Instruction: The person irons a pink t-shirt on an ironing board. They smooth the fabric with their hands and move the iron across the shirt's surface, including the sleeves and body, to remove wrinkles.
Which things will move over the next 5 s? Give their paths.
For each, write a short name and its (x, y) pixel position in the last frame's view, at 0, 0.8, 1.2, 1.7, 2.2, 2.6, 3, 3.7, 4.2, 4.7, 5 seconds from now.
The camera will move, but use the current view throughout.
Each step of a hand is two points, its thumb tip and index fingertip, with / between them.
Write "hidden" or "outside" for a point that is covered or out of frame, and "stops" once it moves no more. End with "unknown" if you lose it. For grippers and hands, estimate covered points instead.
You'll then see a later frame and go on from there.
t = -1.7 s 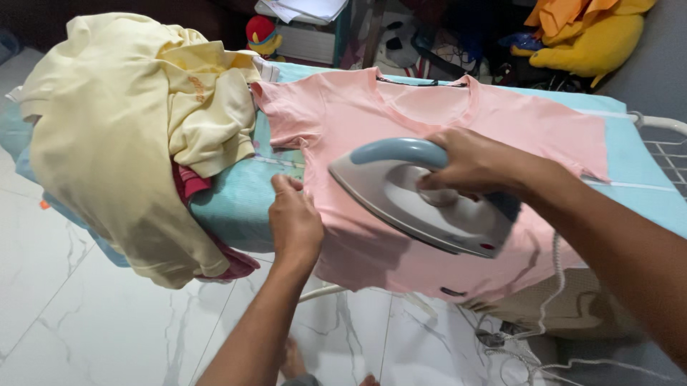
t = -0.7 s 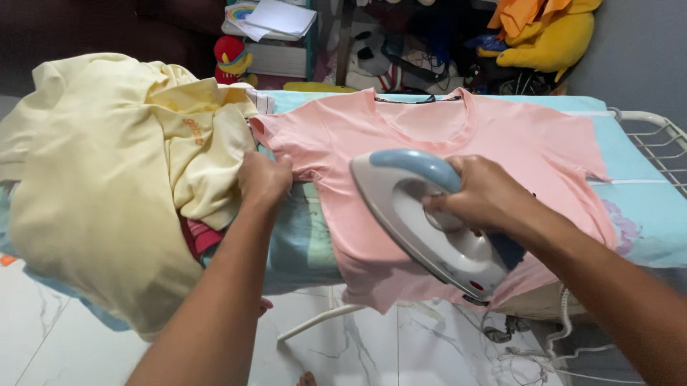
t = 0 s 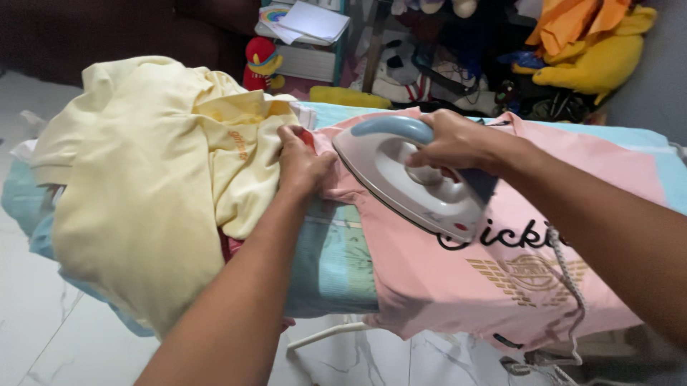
white and blue iron: (413, 178) (387, 161) (391, 160) (357, 141) (340, 136) (322, 143) (320, 138) (329, 162) (335, 171) (336, 148) (338, 185)
pink Dickies t-shirt: (494, 227) (482, 229) (482, 219) (476, 222) (485, 216) (485, 216) (495, 220) (510, 230) (507, 229) (510, 227) (497, 227)
left hand: (329, 150)/(298, 129) (311, 132)/(300, 147) (322, 156)/(279, 134) (321, 172)/(315, 171) (303, 153)/(300, 150) (336, 114)/(306, 94) (328, 102)/(305, 85) (339, 133)/(306, 103) (345, 134)/(313, 104) (348, 109)/(321, 81) (350, 148)/(322, 117)
right hand: (410, 163)/(400, 136) (387, 144)/(393, 130) (388, 149)/(390, 135) (337, 120)/(357, 123) (310, 81)/(323, 110) (379, 166)/(388, 164) (368, 204)/(373, 196) (398, 221)/(378, 213) (401, 220)/(396, 212) (412, 218)/(408, 209) (419, 203)/(415, 195)

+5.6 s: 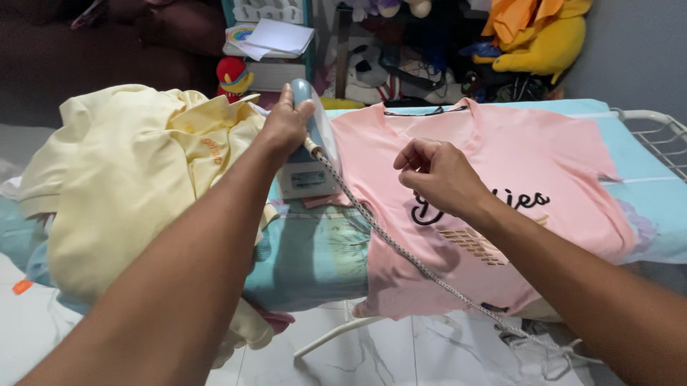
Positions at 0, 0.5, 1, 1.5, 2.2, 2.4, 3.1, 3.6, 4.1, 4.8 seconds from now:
white and blue iron: (306, 143) (308, 151) (326, 142) (462, 170) (386, 147) (393, 168) (433, 177) (443, 183) (412, 186) (395, 183)
pink Dickies t-shirt: (472, 204) (472, 204) (447, 206) (474, 204) (459, 207) (455, 204) (471, 210) (460, 209) (466, 208) (466, 205)
left hand: (310, 104)/(286, 86) (304, 116)/(299, 113) (265, 174)/(273, 162) (302, 160)/(297, 149) (317, 169)/(308, 155) (309, 173)/(292, 155) (312, 189)/(286, 176) (300, 142)/(289, 142) (306, 179)/(294, 180) (272, 177)/(265, 170)
right hand: (405, 177)/(403, 172) (337, 130)/(338, 134) (316, 119)/(324, 113) (451, 151)/(459, 145) (376, 129)/(394, 128) (394, 152)/(394, 147) (440, 164)/(414, 145) (458, 172)/(441, 156) (425, 171)/(409, 154) (406, 168)/(392, 159)

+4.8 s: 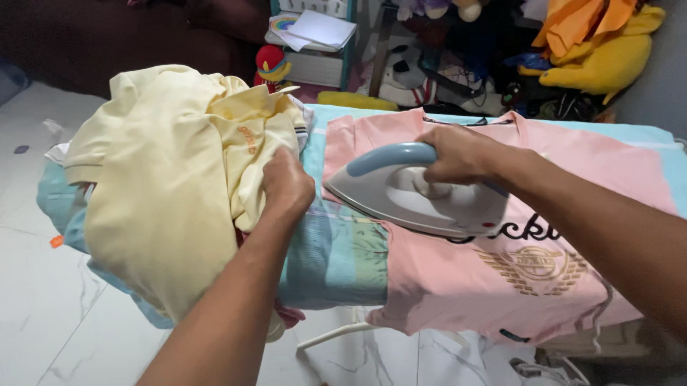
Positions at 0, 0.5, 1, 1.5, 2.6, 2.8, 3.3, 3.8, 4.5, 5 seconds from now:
white and blue iron: (421, 192) (407, 192) (442, 212) (429, 209) (431, 212) (423, 209) (392, 157) (390, 175) (388, 171) (407, 171)
pink Dickies t-shirt: (494, 223) (503, 223) (475, 221) (463, 217) (473, 222) (474, 222) (497, 223) (480, 223) (493, 223) (486, 228)
left hand: (296, 171)/(290, 163) (297, 166)/(295, 157) (336, 116)/(345, 108) (371, 126)/(371, 111) (309, 139)/(300, 144) (299, 145)/(287, 142) (338, 172)/(315, 162) (326, 194)/(304, 177) (340, 193)/(314, 178) (334, 196)/(327, 176)
right hand: (435, 178)/(420, 167) (419, 176)/(409, 164) (463, 199)/(448, 183) (451, 200)/(438, 186) (451, 197)/(435, 181) (440, 189)/(431, 177) (400, 133)/(408, 135) (401, 150)/(398, 148) (402, 150)/(372, 127) (415, 141)/(422, 148)

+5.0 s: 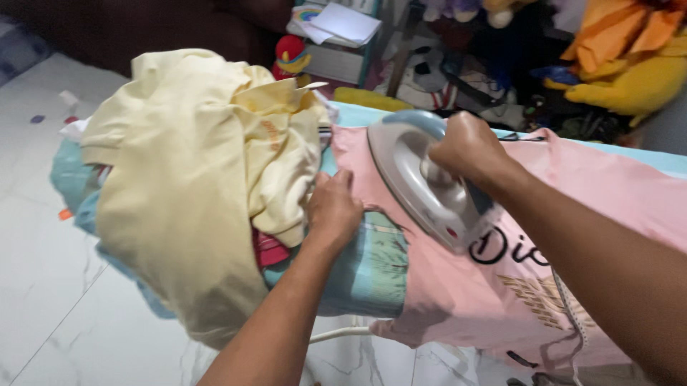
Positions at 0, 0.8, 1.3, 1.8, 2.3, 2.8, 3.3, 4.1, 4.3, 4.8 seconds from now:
white and blue iron: (432, 179) (417, 173) (389, 158) (419, 190) (474, 211) (462, 181) (479, 212) (491, 212) (486, 219) (459, 207)
pink Dickies t-shirt: (513, 247) (521, 242) (514, 239) (512, 240) (503, 232) (511, 236) (513, 236) (510, 236) (505, 237) (508, 229)
left hand: (354, 198)/(348, 178) (349, 141)/(339, 138) (321, 143)/(316, 128) (308, 132)/(307, 126) (367, 173)/(348, 140) (356, 155)/(321, 131) (355, 140)/(344, 140) (344, 171)/(317, 151) (342, 174)/(317, 161) (335, 155)/(310, 147)
right hand: (443, 150)/(450, 157) (429, 149)/(432, 152) (401, 134)/(401, 129) (434, 180)/(415, 171) (498, 187)/(495, 190) (475, 155)/(480, 161) (495, 192)/(490, 188) (497, 198)/(487, 186) (497, 206)/(490, 200) (476, 194)/(471, 189)

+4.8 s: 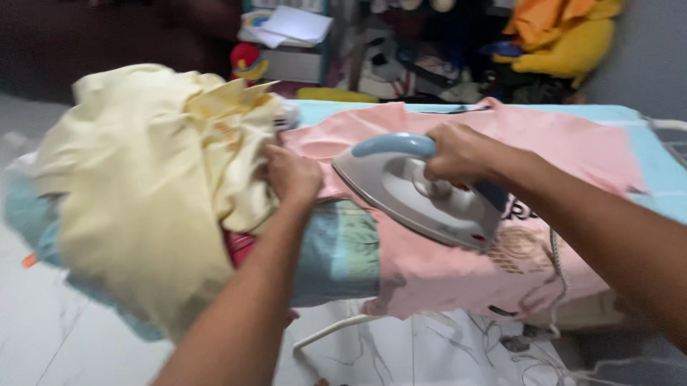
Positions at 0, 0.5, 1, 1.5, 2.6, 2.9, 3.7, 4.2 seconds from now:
white and blue iron: (422, 190) (406, 182) (385, 176) (409, 181) (439, 203) (420, 203) (405, 172) (400, 160)
pink Dickies t-shirt: (472, 206) (462, 206) (467, 210) (472, 213) (463, 206) (440, 204) (449, 198) (469, 216)
left hand: (301, 155)/(275, 150) (299, 114)/(295, 111) (285, 124)/(279, 111) (286, 134)/(284, 123) (344, 125)/(344, 115) (369, 125)/(360, 118) (327, 123)/(318, 120) (327, 110)/(318, 95)
right hand: (436, 175)/(431, 172) (419, 162)/(414, 162) (398, 163)/(398, 159) (422, 170)/(413, 160) (450, 185)/(447, 184) (434, 187)/(429, 175) (415, 159)/(417, 161) (411, 133)/(421, 132)

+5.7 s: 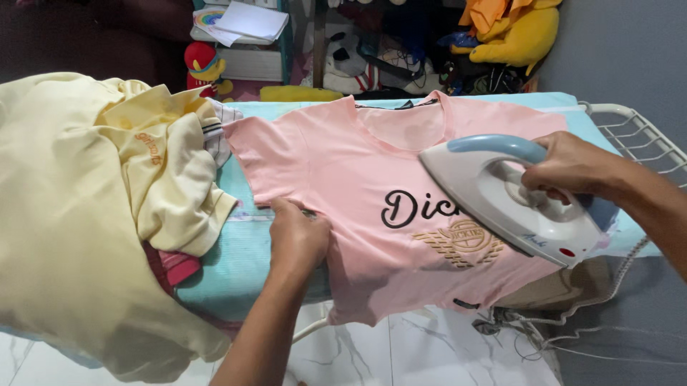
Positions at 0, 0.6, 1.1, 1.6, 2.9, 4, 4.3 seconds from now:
white and blue iron: (518, 199) (425, 215) (439, 217) (418, 219) (474, 215) (502, 205) (532, 182)
left hand: (319, 218)/(294, 208) (295, 235)/(287, 229) (319, 254)/(320, 261) (317, 257)/(321, 268) (320, 256)/(315, 266) (308, 204)/(298, 207) (308, 198)/(299, 210)
right hand: (528, 186)/(525, 180) (438, 197)/(428, 185) (450, 206)/(436, 195) (429, 206)/(416, 193) (494, 207)/(479, 200) (514, 186)/(508, 180) (539, 161)/(546, 164)

